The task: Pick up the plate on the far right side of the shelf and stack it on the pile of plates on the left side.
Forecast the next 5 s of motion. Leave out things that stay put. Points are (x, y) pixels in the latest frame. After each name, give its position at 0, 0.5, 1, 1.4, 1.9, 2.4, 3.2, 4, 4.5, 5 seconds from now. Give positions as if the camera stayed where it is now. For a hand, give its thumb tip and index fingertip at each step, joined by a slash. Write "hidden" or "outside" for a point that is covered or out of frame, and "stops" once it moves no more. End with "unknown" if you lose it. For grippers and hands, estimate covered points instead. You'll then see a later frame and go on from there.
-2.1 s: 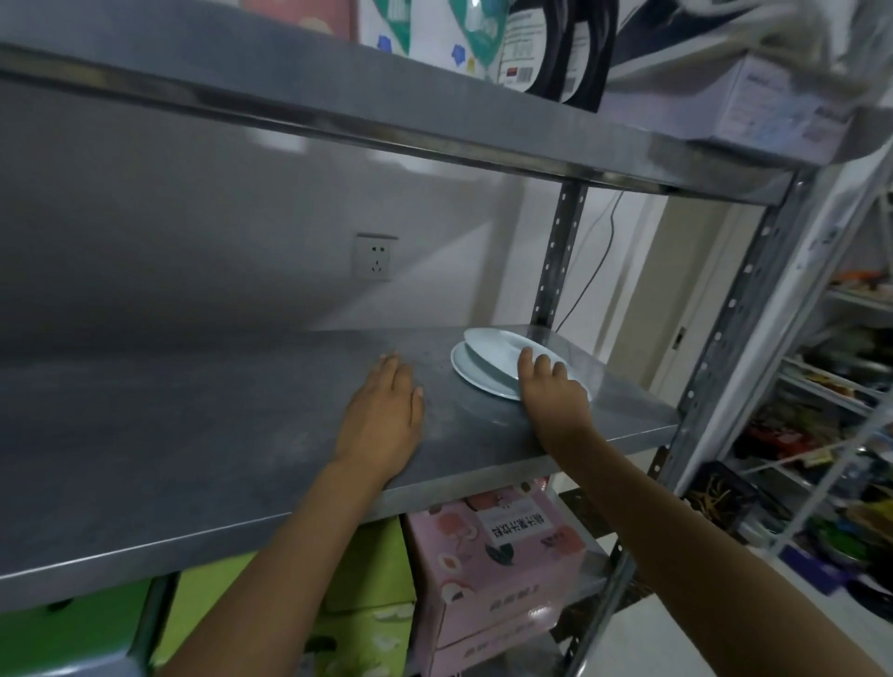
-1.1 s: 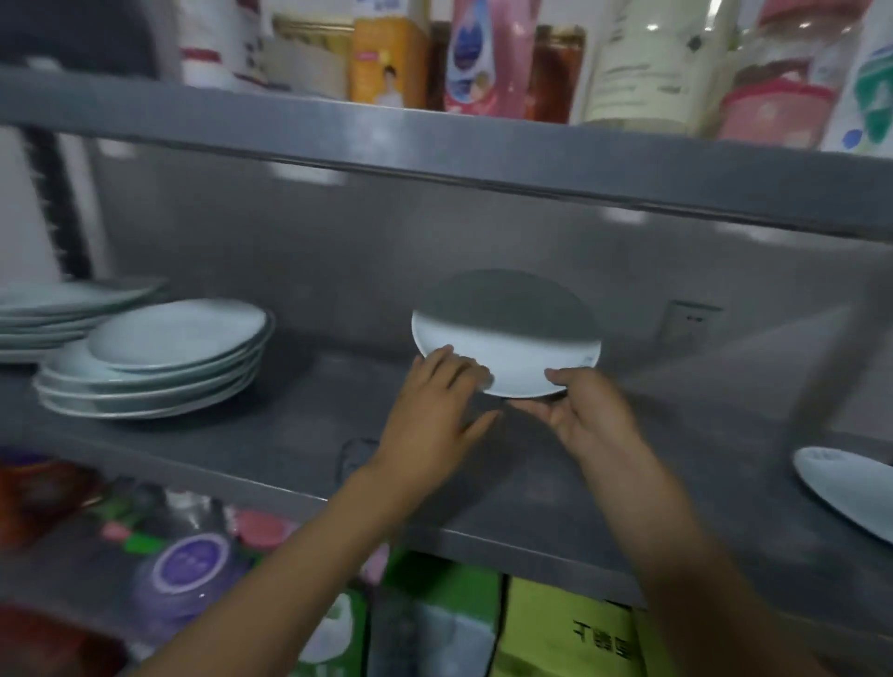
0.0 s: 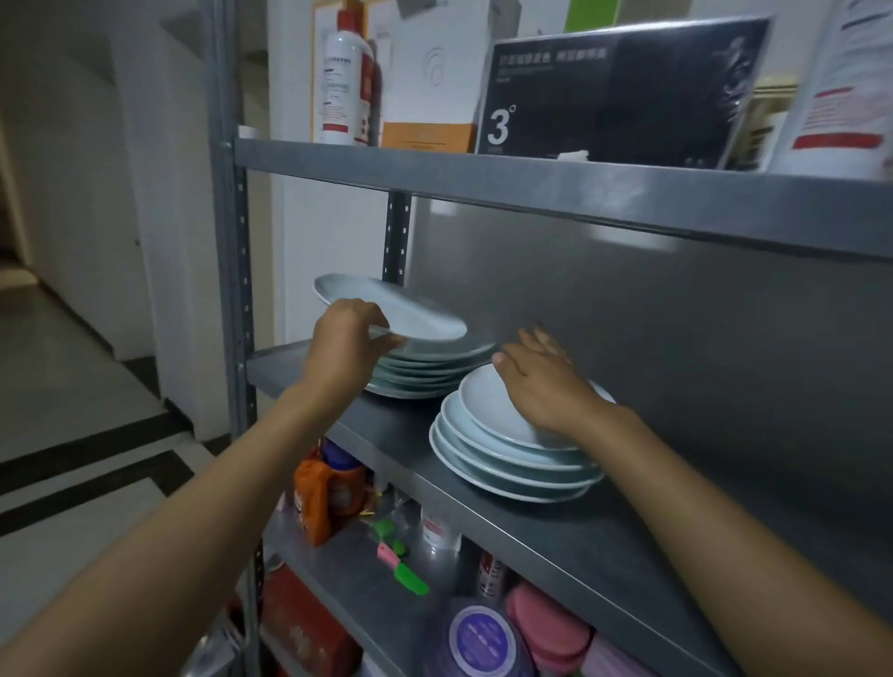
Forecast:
pale blue oval plate: (392, 307) (394, 329) stops
pale blue plate with lettering: outside outside outside outside outside outside outside (595, 383) (539, 409) (517, 411)
left hand: (401, 334)/(382, 328) (397, 343)/(382, 342) (504, 356)/(503, 328) (849, 521)/(849, 458) outside outside outside (604, 429)/(558, 403) (542, 446)/(500, 421) (522, 461)/(490, 407)
right hand: (501, 350)/(499, 346) (485, 349)/(486, 359) (569, 376)/(565, 363) outside outside unknown

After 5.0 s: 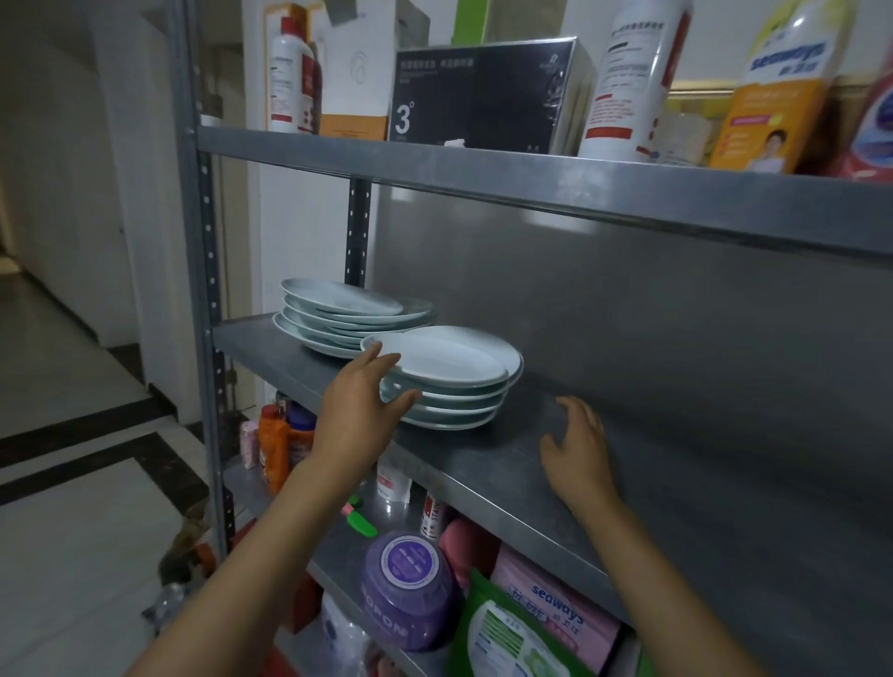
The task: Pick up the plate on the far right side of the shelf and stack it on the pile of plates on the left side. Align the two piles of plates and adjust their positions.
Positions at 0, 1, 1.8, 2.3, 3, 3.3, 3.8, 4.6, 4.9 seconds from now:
pale blue oval plate: (342, 296) (342, 296) (342, 296) (342, 296) (336, 298) (316, 294) (320, 293) (314, 294) (311, 300)
stack of larger pale blue plates: (339, 322) (339, 322) (339, 322) (339, 322) (330, 321) (314, 318) (318, 319) (313, 322) (310, 330)
left hand: (417, 388)/(396, 348) (334, 328)/(333, 294) (297, 320)/(303, 287) (242, 281)/(259, 278) (262, 293)/(295, 310) (264, 291)/(282, 295) (263, 291)/(282, 294) (260, 286)/(286, 291) (258, 289)/(286, 299)
right hand: (551, 440)/(560, 401) (443, 305)/(434, 265) (342, 287)/(339, 257) (334, 350)/(334, 342) (346, 320)/(353, 321) (308, 359)/(302, 348) (334, 367)/(359, 335) (323, 378)/(335, 336) (313, 386)/(338, 347)

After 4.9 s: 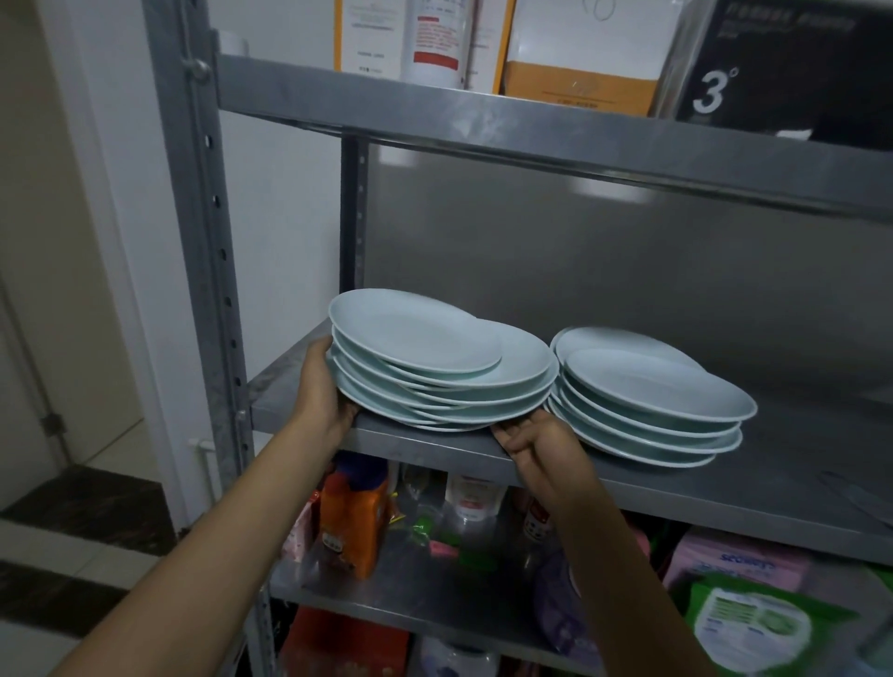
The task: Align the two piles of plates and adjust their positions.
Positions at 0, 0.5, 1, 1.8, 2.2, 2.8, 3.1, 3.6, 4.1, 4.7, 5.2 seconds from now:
pale blue oval plate: (414, 331) (414, 333) (416, 334) (409, 331) (407, 330) (415, 331) (416, 330) (416, 330) (429, 339) (444, 348) (442, 351)
left hand: (346, 334)/(371, 336) (344, 338)/(370, 341) (329, 303)/(355, 317) (333, 326)/(359, 332) (324, 320)/(352, 328) (338, 327)/(364, 330) (338, 327)/(366, 332) (341, 291)/(358, 289) (358, 316)/(368, 301) (368, 323)/(385, 315) (366, 319)/(379, 313)
right hand: (508, 452)/(502, 390) (506, 455)/(500, 393) (564, 373)/(541, 360) (552, 373)/(538, 374) (553, 376)/(539, 372) (555, 376)/(542, 369) (551, 374)/(537, 370) (550, 346)/(538, 343) (545, 353)/(542, 342) (532, 355)/(539, 344) (536, 359)/(540, 345)

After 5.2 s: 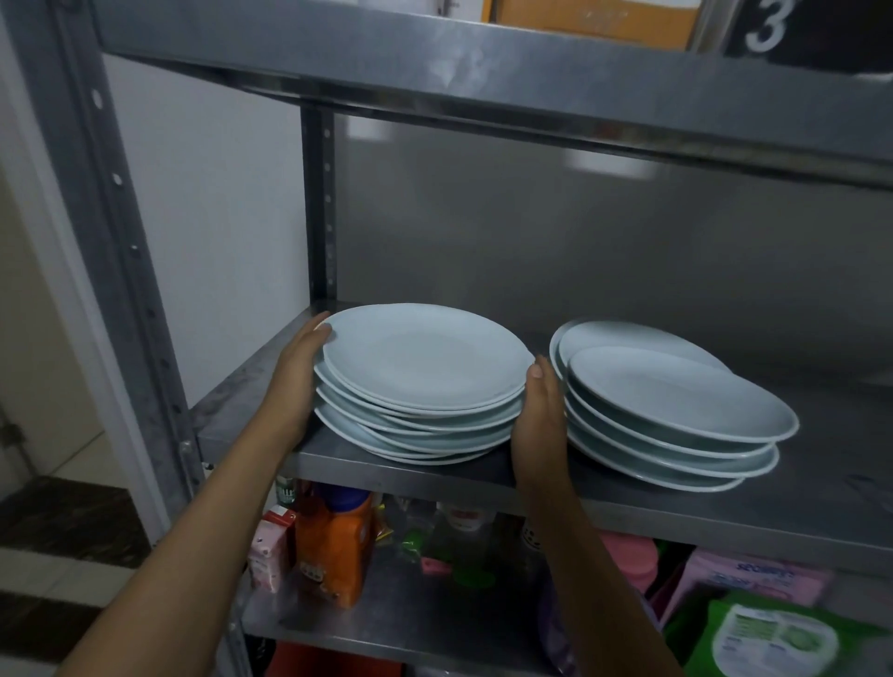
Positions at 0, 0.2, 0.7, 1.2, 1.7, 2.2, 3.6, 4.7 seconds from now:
pale blue oval plate: (427, 356) (429, 357) (429, 368) (424, 373) (427, 371) (411, 371) stops
pale blue plate with lettering: (682, 395) (682, 395) (682, 395) (682, 395) (682, 395) (682, 395) (626, 376) (619, 378)
stack of smaller pale blue plates: (668, 420) (668, 420) (668, 420) (668, 420) (668, 420) (668, 420) (710, 433) (698, 444)
left hand: (333, 324)/(351, 315) (338, 324)/(354, 314) (340, 328)/(376, 339) (344, 320)/(353, 322) (331, 325)/(342, 314) (579, 406)/(567, 336) (644, 401)/(628, 372) (606, 392)/(575, 375)
right hand: (538, 367)/(541, 348) (538, 366)/(532, 349) (522, 368)/(507, 357) (517, 375)/(515, 357) (516, 375)/(521, 359) (657, 371)/(651, 322) (774, 384)/(719, 389) (807, 433)/(748, 427)

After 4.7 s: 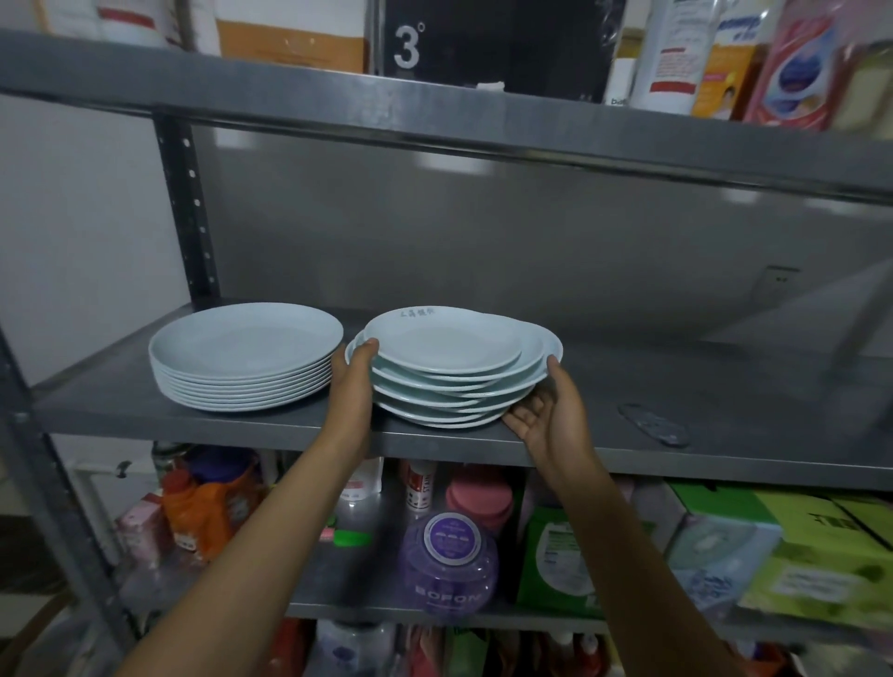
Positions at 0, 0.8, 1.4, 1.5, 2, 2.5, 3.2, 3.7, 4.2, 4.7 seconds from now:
pale blue plate with lettering: (442, 341) (449, 343) (446, 348) (446, 347) (443, 344) (444, 348) (455, 347) (456, 347) (461, 351) (456, 360)
left hand: (379, 340)/(374, 333) (373, 330)/(375, 326) (373, 331)/(367, 321) (372, 331)/(377, 322) (368, 328)/(360, 313) (375, 327)/(376, 309) (381, 338)/(391, 324) (382, 330)/(383, 309) (383, 335)/(395, 322) (382, 333)/(395, 321)
right hand: (541, 361)/(517, 365) (568, 331)/(527, 333) (556, 338)/(525, 336) (552, 339)/(520, 336) (559, 341)/(531, 339) (559, 334)/(534, 328) (539, 349)/(520, 334) (542, 343)/(539, 326) (525, 347)/(509, 339) (519, 337)/(500, 339)

